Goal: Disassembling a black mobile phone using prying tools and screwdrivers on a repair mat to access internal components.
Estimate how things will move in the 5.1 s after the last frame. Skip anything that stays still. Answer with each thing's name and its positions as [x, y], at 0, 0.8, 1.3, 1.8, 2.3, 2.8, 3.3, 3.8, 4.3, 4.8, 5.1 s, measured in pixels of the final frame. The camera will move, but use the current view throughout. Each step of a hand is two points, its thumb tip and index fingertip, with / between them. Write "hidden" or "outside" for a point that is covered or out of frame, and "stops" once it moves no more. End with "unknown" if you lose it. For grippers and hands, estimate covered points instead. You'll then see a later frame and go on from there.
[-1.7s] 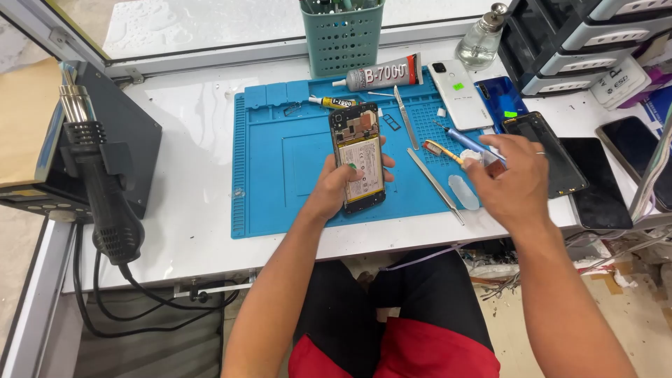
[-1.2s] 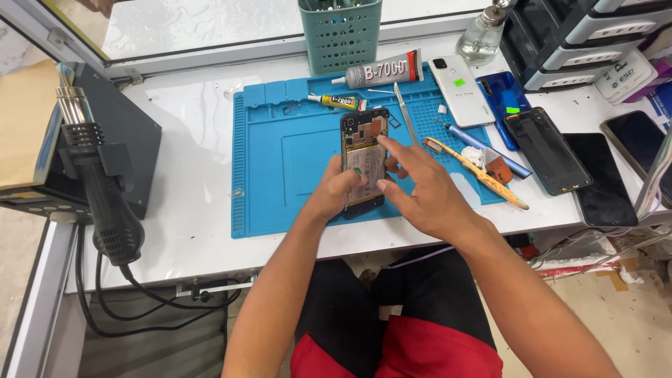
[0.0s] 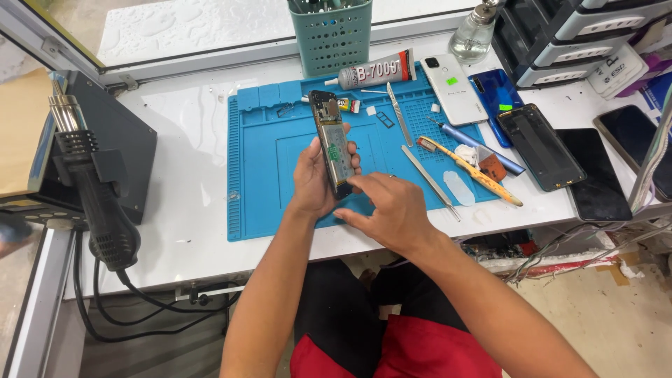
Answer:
purple charging cable: [423, 256] [423, 256] [441, 248] [463, 266] [463, 260] [480, 257] [488, 254] [488, 253] [489, 254] [493, 248] [497, 254]
left hand: [313, 140]/[348, 127] [329, 152]/[347, 145] [333, 159]/[348, 139] [330, 144]/[348, 134] [326, 140]/[347, 132] [328, 141]/[349, 130] [328, 141]/[349, 131] [328, 141]/[350, 131] [328, 141]/[350, 131] [328, 140]/[350, 131] [315, 132]/[346, 128]
right hand: [337, 209]/[348, 180] [380, 327]/[392, 326] [402, 279]/[396, 270] [367, 294]/[368, 294] [349, 299]/[337, 302] [370, 254]/[351, 247] [374, 246]/[360, 239] [371, 247]/[360, 239] [370, 248]/[360, 240] [380, 219]/[371, 210] [377, 193]/[371, 185]

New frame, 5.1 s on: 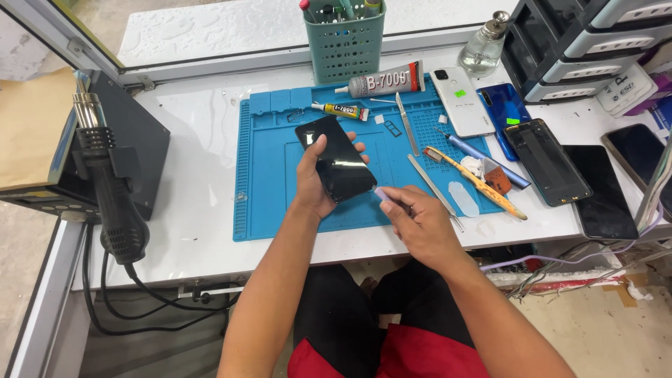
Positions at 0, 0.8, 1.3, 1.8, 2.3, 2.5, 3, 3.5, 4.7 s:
purple charging cable: [502, 264] [480, 266] stops
right hand: [384, 198]/[378, 190] [364, 201]/[360, 190] [365, 197]/[364, 189] [367, 200]/[363, 194] [366, 201]/[363, 196] [365, 201]/[363, 197] [364, 202]/[362, 199] [366, 201]/[364, 198] [369, 197]/[365, 195]

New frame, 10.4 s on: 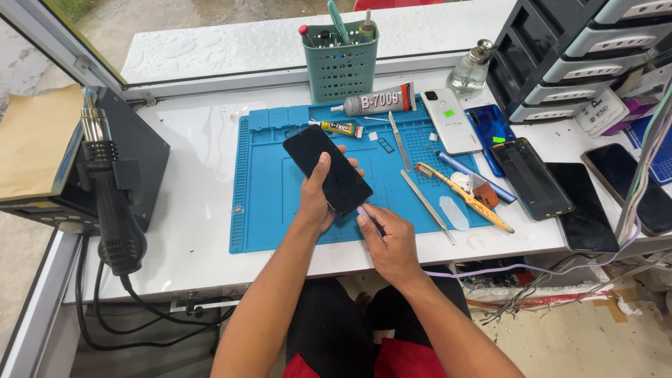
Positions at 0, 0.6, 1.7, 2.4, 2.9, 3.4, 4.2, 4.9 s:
black phone with exposed battery: [328, 170] [327, 169] [326, 167] [338, 182] [337, 182] [338, 185] [356, 186] [361, 199]
purple charging cable: [472, 273] [471, 272] [465, 277] [440, 281] stops
left hand: [326, 153]/[345, 149] [295, 151]/[345, 143] [321, 152]/[340, 143] [338, 156]/[341, 170] [332, 173]/[352, 143] [330, 183]/[358, 144] [312, 158]/[346, 141] [358, 207]/[345, 168]
right hand: [362, 211]/[356, 207] [359, 216]/[355, 209] [355, 308]/[370, 318] [348, 231]/[357, 204] [349, 227]/[348, 203] [333, 230]/[355, 187] [384, 223]/[376, 164] [411, 201]/[401, 168]

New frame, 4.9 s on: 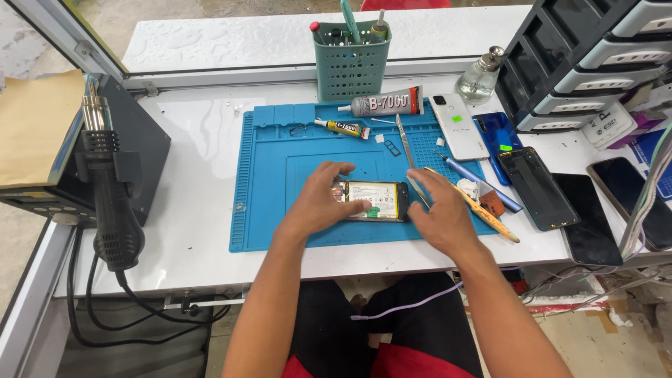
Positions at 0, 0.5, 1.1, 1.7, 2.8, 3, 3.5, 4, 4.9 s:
red-capped screwdriver: [317, 35] [317, 35] [317, 35] [317, 35] [317, 35] [316, 33] [315, 27] [343, 69] [408, 167]
left hand: [365, 210]/[352, 169] [361, 228]/[357, 181] [363, 230]/[358, 189] [364, 217]/[359, 191] [361, 207]/[354, 196] [362, 205]/[354, 196] [362, 207]/[355, 198] [349, 195]/[344, 187] [340, 189]/[337, 181]
right hand: [418, 205]/[409, 171] [435, 215]/[435, 203] [481, 201]/[482, 187] [428, 177]/[425, 163] [310, 77]/[305, 35] [307, 71]/[302, 30] [303, 55]/[304, 31] [376, 37]/[379, 35] [411, 154]/[412, 159]

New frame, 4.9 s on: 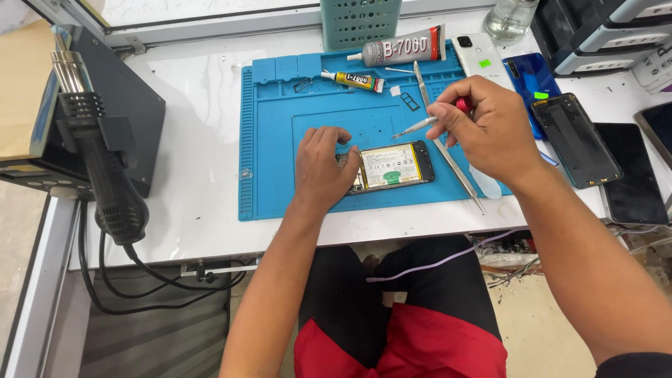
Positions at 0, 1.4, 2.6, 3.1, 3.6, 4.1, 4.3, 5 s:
red-capped screwdriver: [430, 120] [427, 136] [376, 129] [362, 138] [356, 143] [362, 133] [359, 126] [363, 123]
left hand: [351, 148]/[349, 140] [341, 144]/[348, 139] [331, 142]/[323, 127] stops
right hand: [436, 104]/[435, 110] [437, 115]/[431, 119] [382, 110]/[374, 112] [356, 112]/[368, 117] [349, 123]/[354, 113] [354, 119]/[359, 113] [357, 136]/[337, 98] [356, 130]/[352, 99]

